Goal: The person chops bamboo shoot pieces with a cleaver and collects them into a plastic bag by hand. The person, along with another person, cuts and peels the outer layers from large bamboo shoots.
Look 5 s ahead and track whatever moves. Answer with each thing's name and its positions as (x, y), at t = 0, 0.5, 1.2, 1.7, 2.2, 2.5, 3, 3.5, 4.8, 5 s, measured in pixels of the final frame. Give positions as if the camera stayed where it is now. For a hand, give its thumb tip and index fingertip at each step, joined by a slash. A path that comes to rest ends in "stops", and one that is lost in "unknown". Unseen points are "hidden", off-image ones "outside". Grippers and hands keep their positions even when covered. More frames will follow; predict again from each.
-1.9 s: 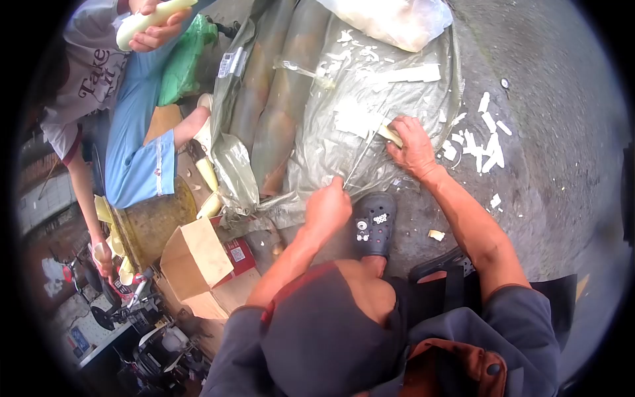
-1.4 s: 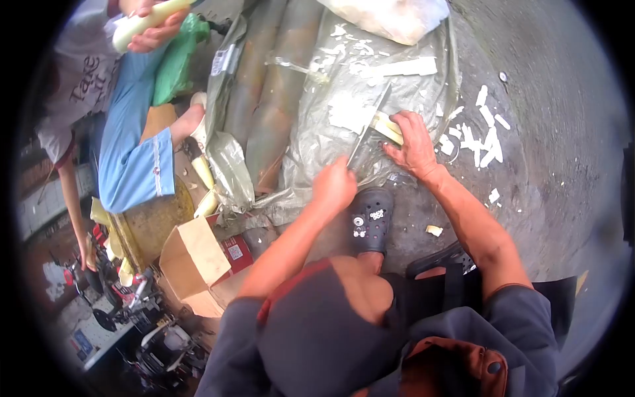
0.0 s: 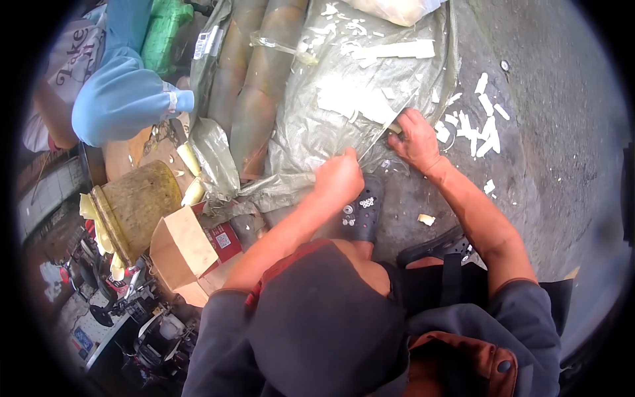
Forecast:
steel cleaver: (382, 130) (396, 103) (315, 95) (379, 118) (392, 104) (354, 92) (374, 96) (385, 91) (388, 118) (391, 110)
short peeled bamboo shoot piece: (391, 123) (389, 131) (357, 92) hidden hidden hidden hidden hidden hidden hidden
long peeled bamboo shoot strip: (401, 50) (401, 50) (401, 50) (386, 53) (410, 28) (401, 81) (389, 92) stops
left hand: (352, 166)/(348, 164) (367, 146)/(365, 143) (317, 148)/(319, 145) (353, 165)/(351, 158) (363, 145)/(363, 142) (342, 135)/(343, 134) (353, 138)/(347, 136) (356, 140)/(352, 134) (355, 156)/(352, 151) (364, 138)/(363, 136)
right hand: (394, 136)/(395, 120) (391, 141)/(392, 127) (358, 100)/(352, 72) (415, 55)/(408, 46) (418, 42)/(424, 37) (413, 100)/(418, 88) (405, 118)/(408, 105) (405, 118)/(410, 109) (406, 115)/(414, 103) (406, 117)/(412, 103)

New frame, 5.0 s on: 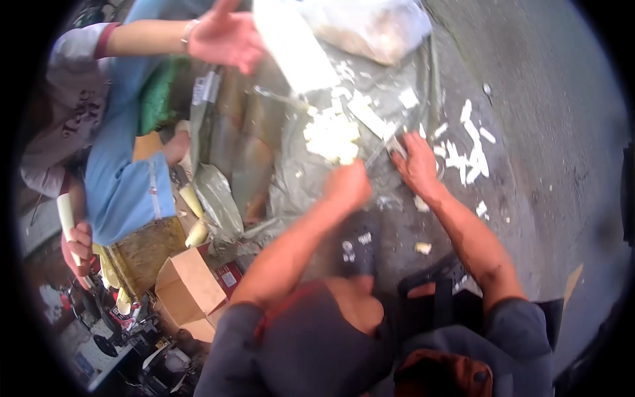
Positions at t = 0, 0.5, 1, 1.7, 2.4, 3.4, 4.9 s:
steel cleaver: (382, 149) (370, 139) (390, 129) (402, 131) (294, 226) (308, 214) (308, 214)
long peeled bamboo shoot strip: (382, 130) (393, 134) (398, 139) (402, 139) (379, 107) hidden hidden
left hand: (358, 179)/(357, 177) (346, 187)/(343, 179) (366, 170)/(361, 168) (371, 170)/(366, 168) (294, 252)/(289, 247) (262, 205)/(230, 188) (287, 191)/(275, 177)
right hand: (396, 154)/(401, 141) (394, 145)/(400, 127) (400, 148)/(405, 136) (400, 149)/(407, 141) (371, 116)/(380, 96) (390, 73)/(395, 59) unknown

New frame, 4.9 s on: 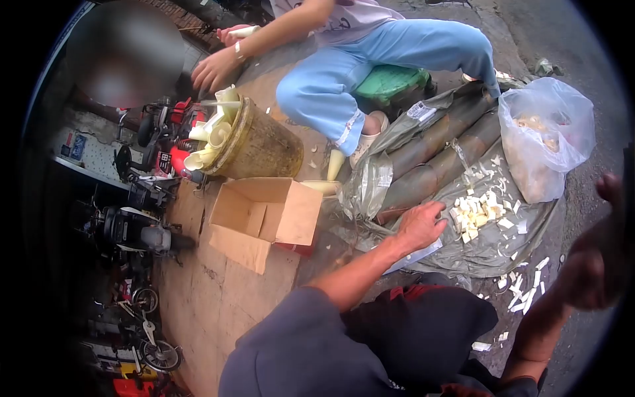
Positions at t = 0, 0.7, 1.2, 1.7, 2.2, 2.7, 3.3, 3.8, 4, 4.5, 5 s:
pile of chopped bamboo shoot pieces: (475, 213) (475, 213) (475, 213) (481, 211) (481, 207) (502, 176) hidden hidden hidden hidden hidden

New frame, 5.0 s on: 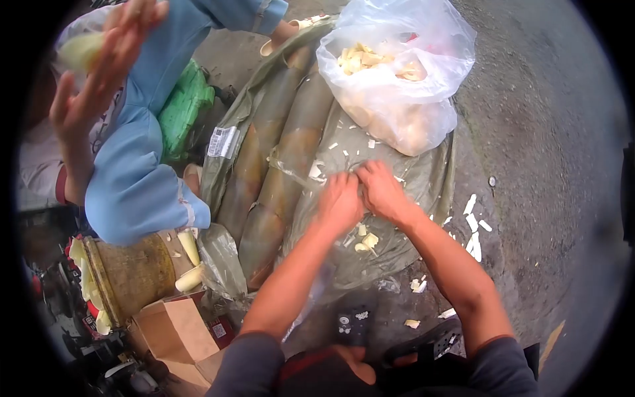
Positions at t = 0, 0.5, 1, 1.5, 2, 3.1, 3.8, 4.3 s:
handful of chopped bamboo shoot bits: (360, 194) (376, 192) (376, 192) (376, 192) (376, 192) (367, 220) (357, 236) (366, 31)
left hand: (347, 193)/(348, 173) (342, 202)/(337, 186) (316, 231)/(312, 216) (325, 238)/(324, 230) (342, 241)/(331, 218) (352, 243)/(352, 202) (350, 245)/(350, 222) (362, 57)/(357, 36)
right hand: (367, 182)/(357, 167) (344, 179)/(336, 163) (315, 179)/(319, 160) (322, 187)/(320, 180) (377, 216)/(372, 199) (386, 244)/(379, 198) (357, 247)/(360, 223) (362, 57)/(370, 34)

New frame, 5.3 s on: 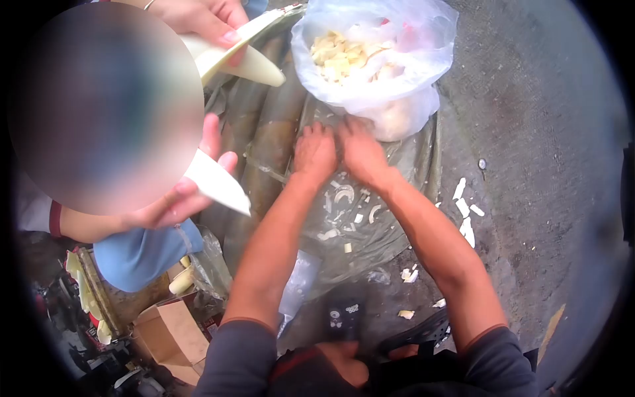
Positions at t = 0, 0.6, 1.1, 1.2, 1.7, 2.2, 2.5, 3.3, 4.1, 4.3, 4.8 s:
tapered white bamboo shoot layer: hidden hidden (350, 196) (350, 196) (352, 190) (368, 184) (382, 192) (356, 192) (362, 200) (371, 196) (371, 201)
handful of thin bamboo shoot scraps: (344, 197) (354, 213) (348, 223) (350, 228) (355, 220) (367, 228) (374, 221) (381, 221) (376, 234) (376, 235) (379, 240)
left hand: (327, 147)/(329, 136) (330, 218)/(335, 195) (334, 213)/(333, 194) (340, 220)/(340, 203) (353, 222)/(353, 204) (359, 226)/(363, 200) (361, 192)/(375, 174) (357, 202)/(360, 199) (361, 212)/(357, 196) (360, 212)/(360, 202) (356, 212)/(357, 209)
right hand: (350, 147)/(341, 131) (385, 211)/(384, 189) (359, 226)/(362, 200) (358, 226)/(359, 202) (358, 222)/(355, 205) (375, 195)/(363, 196) (380, 194)/(371, 197) (384, 192)/(372, 192) (369, 192)/(363, 190) (369, 195)/(364, 191) (370, 200)/(362, 191)

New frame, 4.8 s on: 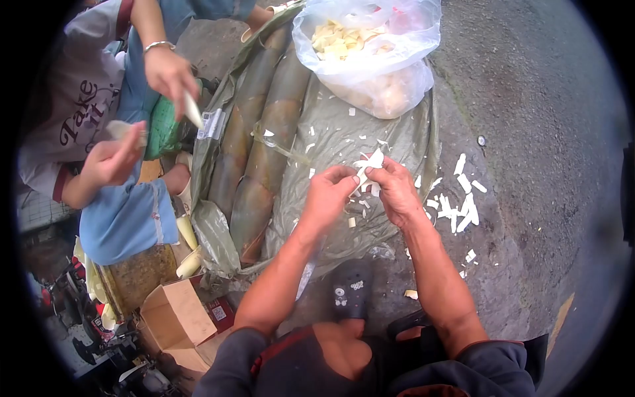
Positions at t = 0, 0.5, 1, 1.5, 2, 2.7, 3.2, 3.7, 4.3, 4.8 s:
tapered white bamboo shoot layer: (370, 168) (362, 177) (360, 177) (378, 175) (360, 60) hidden hidden hidden hidden hidden
handful of thin bamboo shoot scraps: (374, 189) (369, 202) (377, 204) (345, 178) (345, 178) (345, 178) (364, 212) (361, 215) (378, 223) (380, 222)
left hand: (357, 179)/(358, 177) (350, 176)/(352, 178) (348, 174)/(351, 179) (331, 170)/(333, 169) (332, 158)/(325, 142) (336, 213)/(331, 191) (340, 210)/(344, 198) (347, 226)/(348, 205) (349, 224)/(351, 208) (345, 227)/(347, 211)
right hand: (369, 166)/(362, 160) (357, 173)/(356, 175) (360, 174)/(355, 186) (375, 171)/(371, 179) (366, 47)/(360, 53) (364, 168)/(362, 156) (374, 202)/(370, 189) (397, 199)/(393, 183) (355, 224)/(358, 209) (350, 227)/(351, 217)

